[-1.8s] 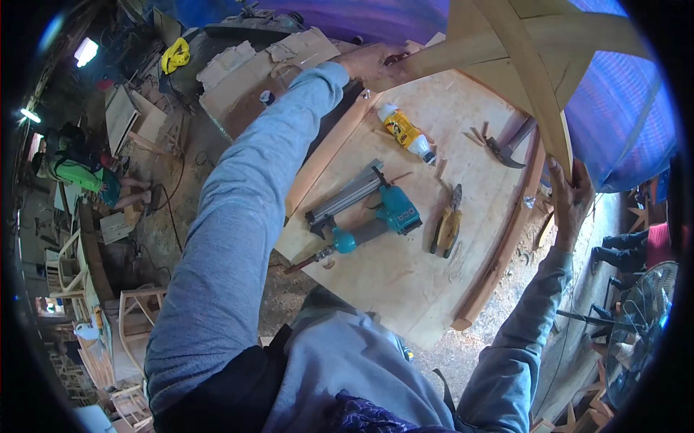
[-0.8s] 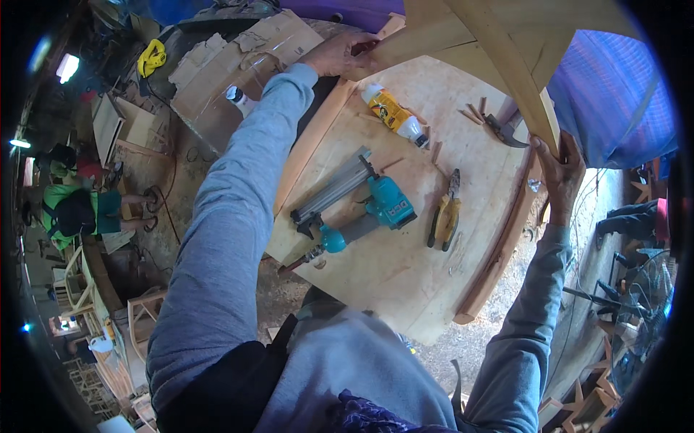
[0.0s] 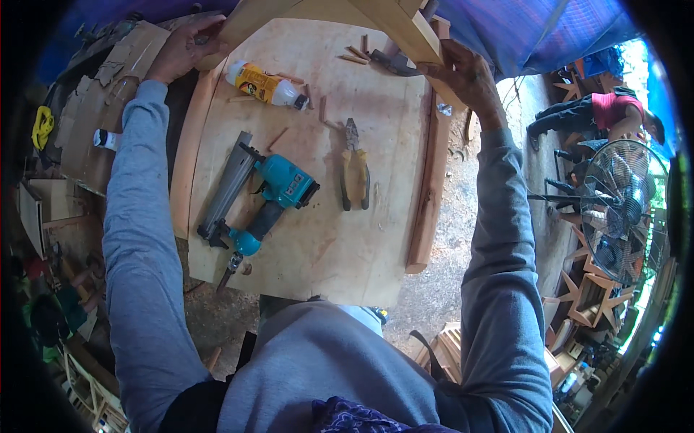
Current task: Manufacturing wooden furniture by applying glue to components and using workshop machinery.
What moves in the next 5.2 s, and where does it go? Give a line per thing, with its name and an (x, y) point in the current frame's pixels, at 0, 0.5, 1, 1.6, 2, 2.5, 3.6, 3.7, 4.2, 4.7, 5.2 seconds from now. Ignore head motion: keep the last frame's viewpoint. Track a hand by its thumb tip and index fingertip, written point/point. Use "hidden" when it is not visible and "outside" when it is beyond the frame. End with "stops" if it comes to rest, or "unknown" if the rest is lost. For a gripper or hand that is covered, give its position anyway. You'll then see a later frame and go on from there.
X-shaped wooden cross brace: (342, 6) (340, 11) (351, 1) outside outside outside outside outside outside outside outside
curved wooden leg with dowel: (191, 141) (191, 141) (191, 141) (206, 84) (203, 83) (204, 85) (199, 89) (200, 89) (199, 90) (180, 124) (180, 124)
curved wooden leg with dowel: (435, 154) (435, 154) (435, 154) (436, 167) (431, 156) (433, 154) (418, 143) stops
left hand: (225, 47)/(224, 18) (228, 47)/(229, 18) (228, 50)/(229, 22) (228, 91)/(198, 82) (214, 97)/(203, 90) (218, 93)/(204, 88) (215, 86)/(201, 75) (217, 96)/(203, 85) (219, 99)/(206, 95) (256, 20)/(256, 30) (250, 27)/(249, 31)
right hand: (425, 71)/(434, 53) (417, 80)/(431, 66) (450, 124)/(471, 111) (436, 130)/(451, 119) (430, 131)/(439, 135) (427, 128)/(441, 126) (428, 82)/(456, 57) (424, 74)/(451, 48) (418, 55)/(429, 41) (417, 57)/(429, 42) (410, 59)/(429, 39)

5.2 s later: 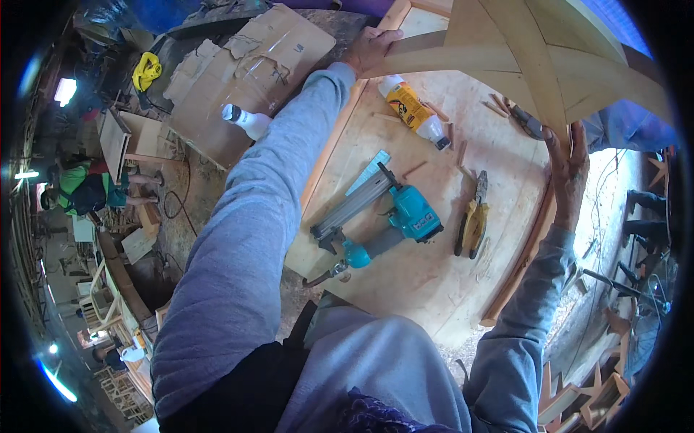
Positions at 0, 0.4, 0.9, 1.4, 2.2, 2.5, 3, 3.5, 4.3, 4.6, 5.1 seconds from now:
X-shaped wooden cross brace: (534, 65) (534, 60) (565, 43) (565, 23) (511, 74) (516, 74) (496, 72) stops
left hand: (401, 44)/(398, 48) (367, 66)/(350, 48) (402, 58)/(400, 29) (415, 64)/(407, 45) (386, 106)/(392, 101) (343, 125)/(337, 115) (342, 147)/(326, 129) stops
right hand: (549, 132)/(567, 114) (552, 125)/(562, 100) (578, 100)/(583, 90) (586, 71)/(581, 73) (539, 98)/(534, 100) (545, 98)/(550, 117) (515, 61)/(520, 59) (370, 70)/(372, 58) (370, 67)/(373, 63) (372, 70)/(372, 62) (370, 61)/(359, 54)

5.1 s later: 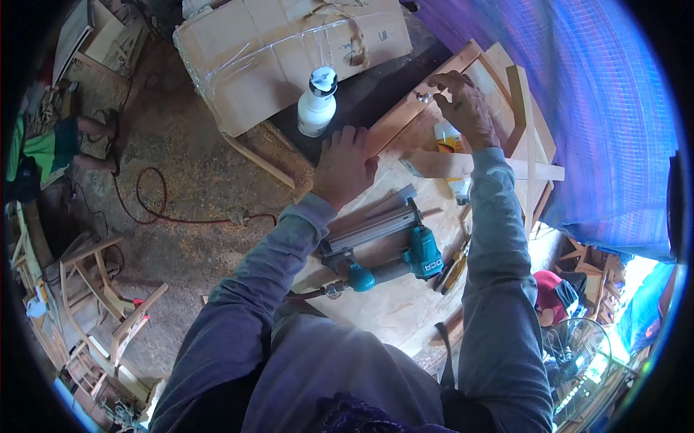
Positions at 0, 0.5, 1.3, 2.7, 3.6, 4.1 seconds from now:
left hand: (374, 160)/(363, 131) (373, 159)/(364, 132) (372, 157)/(361, 130) (369, 160)/(367, 130) (368, 169)/(373, 137) (372, 177)/(372, 141)
right hand: (437, 94)/(433, 81) (437, 113)/(422, 101) (442, 114)/(433, 100) (372, 188)/(403, 173) (386, 163)/(411, 160) (416, 207)/(402, 174)

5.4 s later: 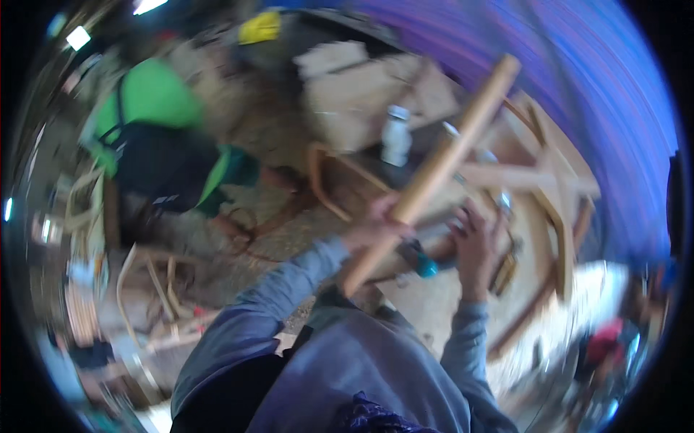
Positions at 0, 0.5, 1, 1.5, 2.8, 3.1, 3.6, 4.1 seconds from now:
curved wooden leg with dowel: (434, 173) (319, 169) (195, 262) (157, 338) (174, 341) (178, 342) (179, 343) (182, 359)
left hand: (412, 233)/(412, 203) (326, 280)/(290, 236) (249, 338)/(225, 309) (214, 365)/(187, 362) (220, 357)/(200, 355) (224, 365)/(210, 356) (234, 372)/(216, 363) (234, 380)/(219, 372)
right hand: (483, 227)/(501, 205) (325, 227)/(347, 176) (219, 311)/(207, 261) (196, 345)/(185, 314) (195, 317)/(185, 304) (204, 317)/(193, 305) (211, 321)/(201, 307) (214, 326)/(204, 312)

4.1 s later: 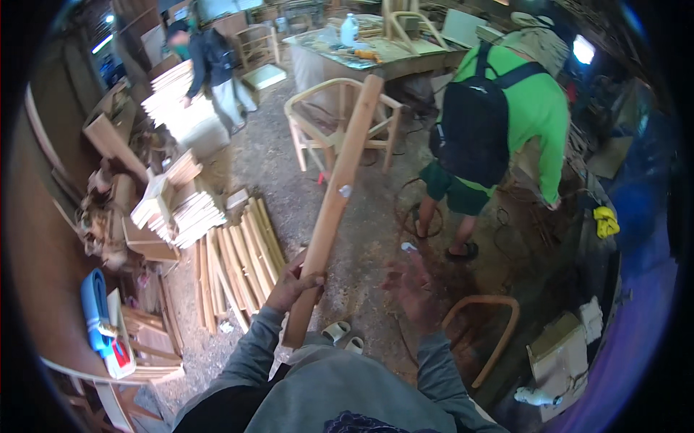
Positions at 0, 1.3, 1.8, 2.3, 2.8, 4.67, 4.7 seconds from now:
curved wooden leg with dowel: (334, 206) (349, 240) (340, 236) (345, 242) (345, 252) (287, 192) (286, 190)
left hand: (324, 282)/(322, 252) (335, 256)/(340, 261) (329, 255)/(331, 257) (333, 269)/(337, 274) (343, 279)/(345, 267) (292, 231)/(284, 213) (292, 227)/(284, 209)
right hand: (408, 277)/(407, 248) (459, 374)/(476, 370) (437, 405)/(464, 400) (444, 414)/(446, 401) (466, 413)/(475, 410) (433, 167)/(388, 162) (428, 162)/(383, 159)

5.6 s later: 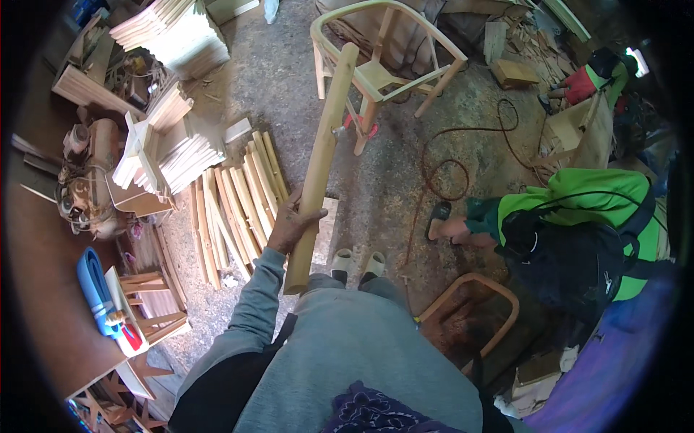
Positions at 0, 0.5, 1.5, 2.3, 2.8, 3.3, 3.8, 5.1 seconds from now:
curved wooden leg with dowel: (320, 162) (297, 152) (266, 67) (253, 7) outside outside outside outside
wooden chair frame with curved back: (382, 67) (382, 67) (379, 61) (366, 39) (373, 36) (367, 23) (366, 6) outside
left hand: (328, 214)/(316, 185) (304, 208)/(290, 181) (276, 115)/(259, 107) (238, 38)/(238, 30) (252, 6)/outside outside outside outside
right hand: (429, 329)/(434, 325) (404, 186)/(410, 174) (382, 141)/(384, 135) (367, 56)/(367, 64) (363, 42)/(368, 49) (370, 24)/(375, 27) (368, 9)/(371, 13) outside

